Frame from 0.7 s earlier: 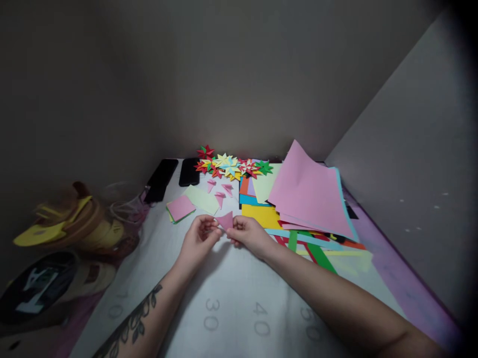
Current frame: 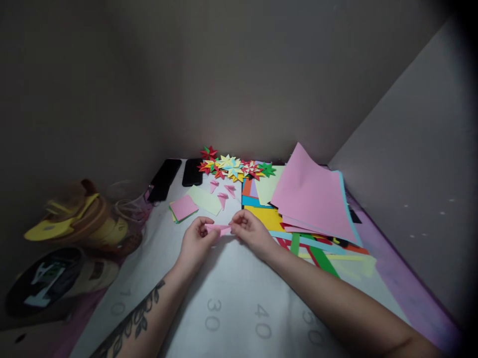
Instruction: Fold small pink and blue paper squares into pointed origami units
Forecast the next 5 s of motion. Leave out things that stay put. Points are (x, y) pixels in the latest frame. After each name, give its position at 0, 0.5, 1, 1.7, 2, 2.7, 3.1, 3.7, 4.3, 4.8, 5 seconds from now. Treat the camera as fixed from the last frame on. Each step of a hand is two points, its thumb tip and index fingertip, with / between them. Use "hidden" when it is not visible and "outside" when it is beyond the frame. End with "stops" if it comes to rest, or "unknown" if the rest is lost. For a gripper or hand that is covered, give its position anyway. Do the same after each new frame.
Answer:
pink origami unit: (220, 229) (225, 240) (227, 227) (228, 225) (225, 237) (221, 226) (230, 231) (230, 226) (228, 233) (229, 237) (231, 239)
left hand: (220, 231)/(214, 225) (221, 235)/(225, 234) (224, 238)/(225, 230) (227, 235)/(219, 232) (227, 234)/(224, 226) (219, 227)/(214, 222) (223, 230)/(225, 229) (220, 228)/(221, 230) (226, 232)/(226, 232) (229, 236)/(228, 237) (229, 238)/(229, 240)
right hand: (232, 226)/(236, 224) (236, 235)/(227, 237) (236, 231)/(230, 231) (232, 225)/(239, 222) (229, 235)/(236, 228) (237, 227)/(240, 220) (238, 227)/(230, 218) (237, 215)/(232, 223) (229, 228)/(229, 228) (233, 232)/(229, 237) (233, 235)/(231, 241)

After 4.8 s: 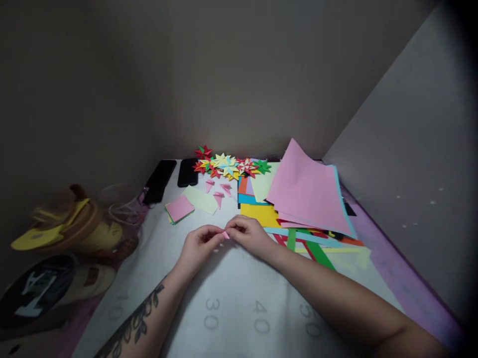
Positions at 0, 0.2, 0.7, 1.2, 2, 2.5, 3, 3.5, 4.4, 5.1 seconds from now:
pink origami unit: (226, 236) (227, 238) (226, 242) (225, 241) (219, 230) (224, 240) (226, 239) (233, 192) hidden (229, 187)
pink origami unit: (226, 188) (226, 188) (226, 188) (226, 188) (226, 188) (226, 188) (226, 188) (226, 188) (222, 185) (201, 225)
left hand: (225, 235)/(225, 236) (225, 237)/(225, 239) (224, 239)/(226, 243) (222, 234)/(222, 240) (214, 226)/(214, 232) (218, 233)/(217, 231) (200, 222)/(199, 216) (211, 244)/(218, 239) (199, 236)/(205, 233) (201, 223)/(200, 218)
right hand: (229, 230)/(226, 236) (229, 234)/(227, 239) (230, 237)/(228, 241) (229, 235)/(228, 241) (230, 231)/(233, 237) (226, 233)/(225, 229) (230, 230)/(231, 226) (239, 185)/(236, 185) (225, 186)/(223, 181) (200, 220)/(207, 220)

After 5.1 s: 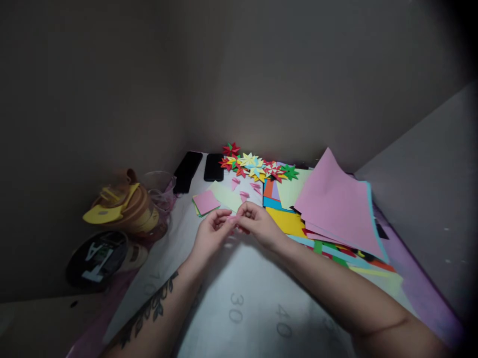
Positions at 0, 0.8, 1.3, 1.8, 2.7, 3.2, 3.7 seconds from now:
pink origami unit: (234, 220) (252, 174) (245, 180) (246, 185) stops
left hand: (236, 218)/(231, 212) (227, 216)/(229, 216) (210, 208)/(210, 206) (202, 212)/(206, 210) (204, 212)/(204, 210) (199, 207)/(200, 202) (206, 209)/(200, 198)
right hand: (235, 215)/(241, 216) (252, 171)/(254, 171) (246, 183)/(244, 181) (223, 201)/(217, 201) (218, 219)/(216, 214) (222, 220)/(217, 212) (224, 217)/(221, 207)

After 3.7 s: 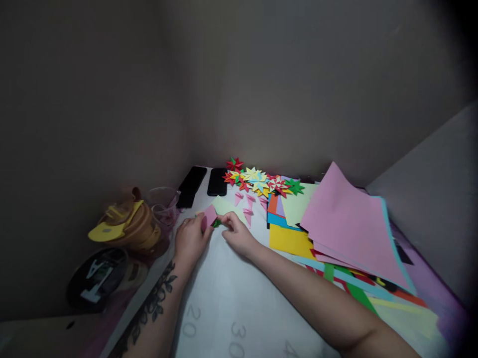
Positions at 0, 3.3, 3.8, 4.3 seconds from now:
light blue paper square: hidden (211, 220) (213, 214) (207, 211)
left hand: (209, 226)/(203, 215) (199, 224)/(208, 206) (209, 223)/(211, 218) (204, 219)/(208, 223)
right hand: (226, 234)/(223, 224) (217, 221)/(218, 213) unknown

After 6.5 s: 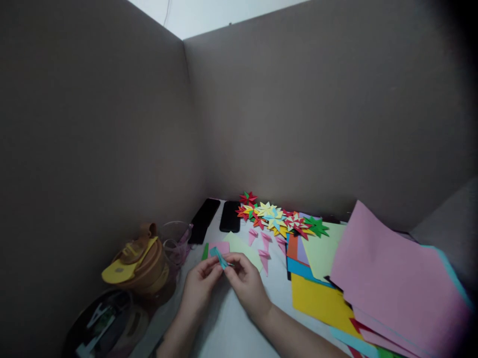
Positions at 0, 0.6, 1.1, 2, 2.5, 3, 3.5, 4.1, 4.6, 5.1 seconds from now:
light blue paper square: (219, 258) (217, 255) (231, 288) (283, 324) (283, 326) (286, 331) (286, 332) (283, 333) (282, 328) (280, 334)
left hand: (224, 265)/(222, 257) (209, 260)/(207, 255) (231, 277)/(227, 266) (277, 338)/(269, 331) (274, 331)/(266, 338) (273, 332)/(262, 344) (275, 335)/(264, 350) (272, 332)/(262, 344) (271, 328)/(259, 326) (270, 332)/(265, 317)
right hand: (226, 266)/(225, 262) (236, 260)/(237, 240) (252, 299)/(232, 291) (292, 328)/(296, 339) (295, 328)/(303, 337) (297, 324)/(305, 336) (298, 324)/(305, 334) (295, 331)/(299, 317) (297, 329)/(304, 320) (293, 329)/(295, 317)

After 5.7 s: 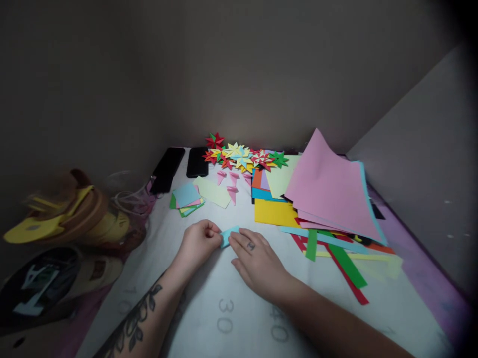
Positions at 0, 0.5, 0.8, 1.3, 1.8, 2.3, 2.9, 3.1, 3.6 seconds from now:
light blue paper square: (229, 236) (235, 233) (240, 240) (241, 248) (230, 233) (227, 240) (224, 238) (222, 239) (231, 243)
left hand: (219, 238)/(219, 234) (221, 235)/(222, 234) (228, 241)/(229, 241) (235, 246)/(238, 249) (221, 232)/(221, 238) (219, 234)/(218, 231) (223, 251)/(221, 234) (222, 247)/(222, 237) (221, 244)/(228, 247)
right hand: (236, 257)/(227, 240) (245, 245)/(242, 223) (250, 235)/(248, 235) (244, 240)/(243, 245) (235, 254)/(227, 235) (228, 266)/(217, 251) (240, 246)/(236, 224) (236, 249)/(227, 226) (241, 247)/(232, 250)

